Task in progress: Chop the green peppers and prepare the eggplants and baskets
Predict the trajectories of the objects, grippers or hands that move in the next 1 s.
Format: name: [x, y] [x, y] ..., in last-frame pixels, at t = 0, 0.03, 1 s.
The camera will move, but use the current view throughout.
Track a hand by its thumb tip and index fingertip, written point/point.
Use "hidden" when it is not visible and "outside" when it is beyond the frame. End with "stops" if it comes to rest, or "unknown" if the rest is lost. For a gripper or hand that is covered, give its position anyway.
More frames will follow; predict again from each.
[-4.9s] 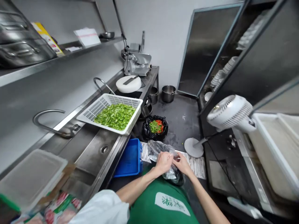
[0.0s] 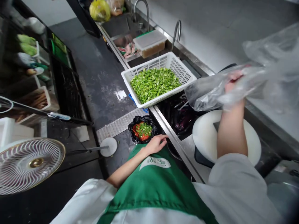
empty clear plastic bag: [249, 82] [249, 82] [148, 135]
left hand: [166, 142]/[169, 139] [165, 142]/[168, 138] [137, 137]/[136, 134]

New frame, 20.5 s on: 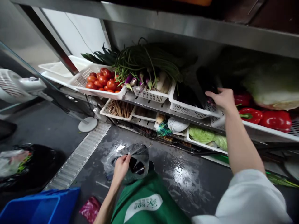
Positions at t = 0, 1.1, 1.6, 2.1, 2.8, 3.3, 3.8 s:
clear bag of eggplants: [130, 162] [131, 159] [141, 158] [138, 162] [130, 163] [131, 163] [134, 166]
left hand: [131, 154]/[129, 163] [139, 156]/[135, 166] [149, 161]/[144, 171] [137, 153]/[136, 161] [123, 153]/[121, 164] [131, 162]/[129, 173] [133, 159]/[131, 168]

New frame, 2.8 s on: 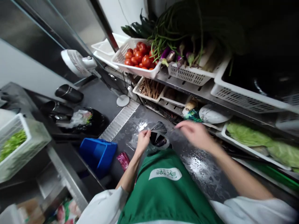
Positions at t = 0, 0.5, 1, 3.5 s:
left hand: [151, 128]/[148, 136] [157, 137]/[155, 145] [158, 136]/[156, 143] [155, 133]/[153, 140]

